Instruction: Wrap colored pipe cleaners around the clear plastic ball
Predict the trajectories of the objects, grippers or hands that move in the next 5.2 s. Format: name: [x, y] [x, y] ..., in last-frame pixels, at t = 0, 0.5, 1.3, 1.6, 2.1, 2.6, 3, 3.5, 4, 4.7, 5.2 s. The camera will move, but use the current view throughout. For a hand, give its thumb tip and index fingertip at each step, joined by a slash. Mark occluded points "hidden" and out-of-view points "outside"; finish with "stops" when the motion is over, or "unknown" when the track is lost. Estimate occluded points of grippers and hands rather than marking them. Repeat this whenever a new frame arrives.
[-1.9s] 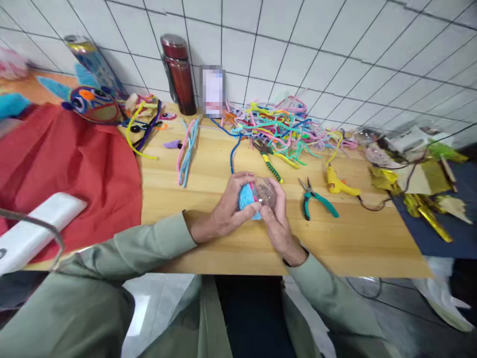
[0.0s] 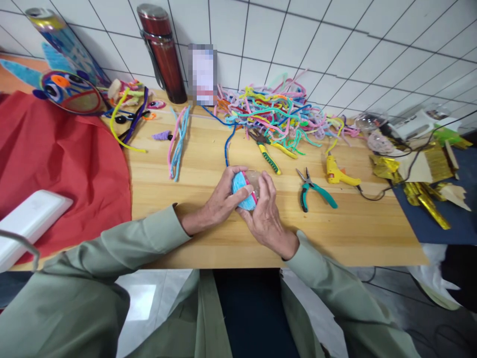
left hand: [250, 187]/[246, 172] [249, 189]/[247, 172] [252, 195]/[250, 175] [252, 198]/[251, 175] [251, 196]/[251, 176] [252, 199]/[252, 175] [252, 199]/[251, 178] [251, 201]/[249, 169] [251, 196]/[251, 180] [240, 159]/[246, 168] [237, 161]/[252, 171]
right hand: [237, 206]/[259, 176] [238, 207]/[260, 177] [239, 209]/[260, 181] [241, 208]/[260, 180] [240, 209]/[259, 181] [240, 208]/[259, 182] [241, 210]/[259, 181] [244, 211]/[262, 178] [244, 212]/[259, 182] [244, 206]/[269, 168] [244, 207]/[271, 168]

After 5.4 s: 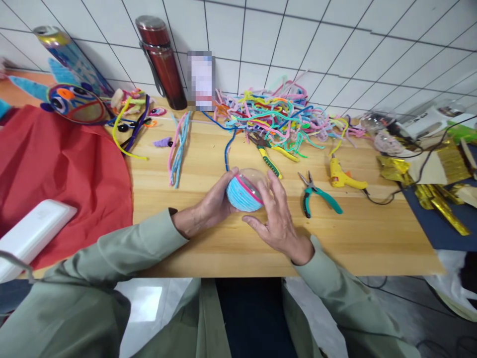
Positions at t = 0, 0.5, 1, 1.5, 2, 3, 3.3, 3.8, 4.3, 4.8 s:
left hand: [237, 169]/[251, 179] [242, 170]/[254, 181] [234, 172]/[252, 176] [247, 184]/[241, 172] [257, 207]/[247, 176] [251, 206]/[251, 178] [250, 201]/[250, 177] [249, 199]/[248, 177] [253, 204]/[249, 176] [250, 202]/[251, 179]
right hand: [241, 217]/[260, 182] [243, 220]/[260, 187] [241, 219]/[269, 184] [259, 204]/[263, 173] [252, 205]/[258, 178] [248, 211]/[259, 176] [249, 208]/[260, 174] [245, 209]/[258, 173] [248, 207]/[258, 174] [250, 207]/[260, 177]

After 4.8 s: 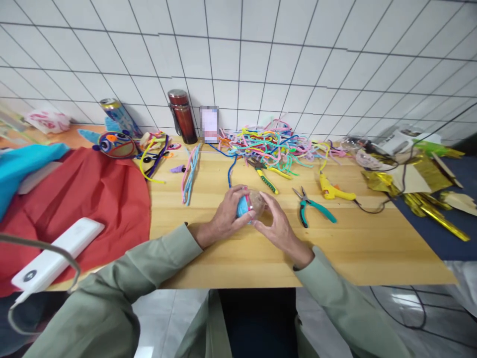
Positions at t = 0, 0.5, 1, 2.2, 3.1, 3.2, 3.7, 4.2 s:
clear plastic ball wrapped with blue and pink pipe cleaners: [250, 206] [246, 200] [242, 201] [243, 198] [243, 203] [242, 202] [245, 198] [247, 199]
left hand: [251, 213]/[250, 193] [250, 215]/[242, 184] [226, 186]/[229, 192] [247, 207]/[241, 184] [241, 210]/[238, 186] [245, 211]/[241, 184] [250, 213]/[245, 184] [246, 209]/[245, 184]
right hand: [251, 219]/[258, 192] [257, 222]/[269, 194] [283, 214]/[281, 225] [271, 216]/[261, 214] [314, 201]/[305, 203] [313, 203]/[305, 205] [307, 206]/[301, 206] [307, 208]/[299, 207]

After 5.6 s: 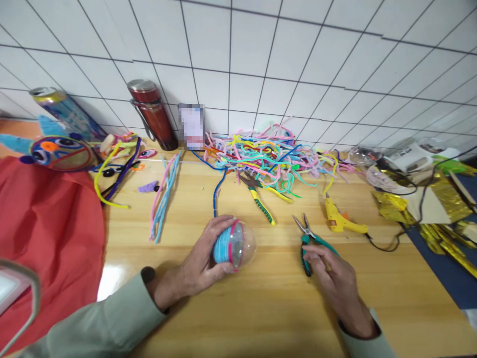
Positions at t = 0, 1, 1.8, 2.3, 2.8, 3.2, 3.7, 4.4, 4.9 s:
left hand: [233, 269]/[234, 223] [245, 281]/[239, 229] [249, 284]/[244, 230] [248, 282]/[243, 230] [246, 282]/[241, 234] [247, 286]/[242, 234] [246, 281]/[241, 232] [242, 280]/[239, 228] [241, 281]/[239, 228]
right hand: [312, 254]/[302, 250] [238, 193]/[233, 194] [228, 189]/[228, 193] [256, 206]/[253, 210] [248, 245]/[240, 247] [243, 247]/[233, 252] [264, 233]/[267, 232] [277, 227]/[272, 223] [286, 228]/[277, 226]

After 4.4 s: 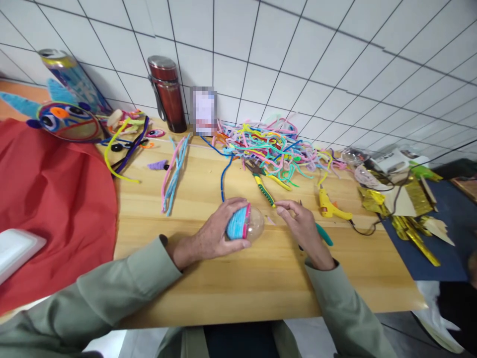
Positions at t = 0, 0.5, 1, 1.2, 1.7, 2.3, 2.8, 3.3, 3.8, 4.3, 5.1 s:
right hand: [278, 209]/[273, 206] [286, 210]/[278, 208] [282, 210]/[276, 209] [281, 209]/[276, 207] [300, 202]/[295, 201] [306, 183]/[300, 182] [311, 177]/[306, 177] [306, 187]/[302, 186] [317, 187]/[312, 186] [304, 164]/[298, 164] [319, 166]/[318, 168]

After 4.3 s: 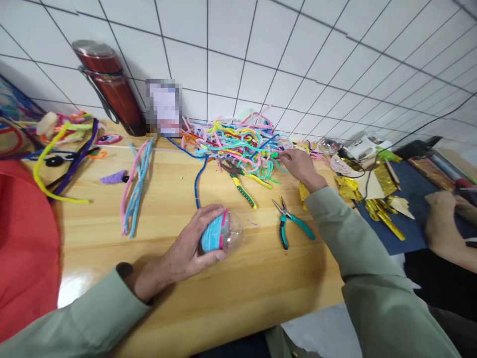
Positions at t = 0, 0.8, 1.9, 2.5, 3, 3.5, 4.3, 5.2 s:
tangled bunch of multicolored pipe cleaners: [241, 143] [241, 143] [241, 143] [245, 141] [243, 142] [245, 125] [246, 141] [246, 141]
right hand: [283, 158]/[277, 158] [297, 159]/[296, 161] [278, 139]/[287, 117] [263, 109]/[263, 111] [225, 153]/[226, 128] [261, 121]/[267, 125] [238, 141]/[229, 138] [230, 144]/[224, 146]

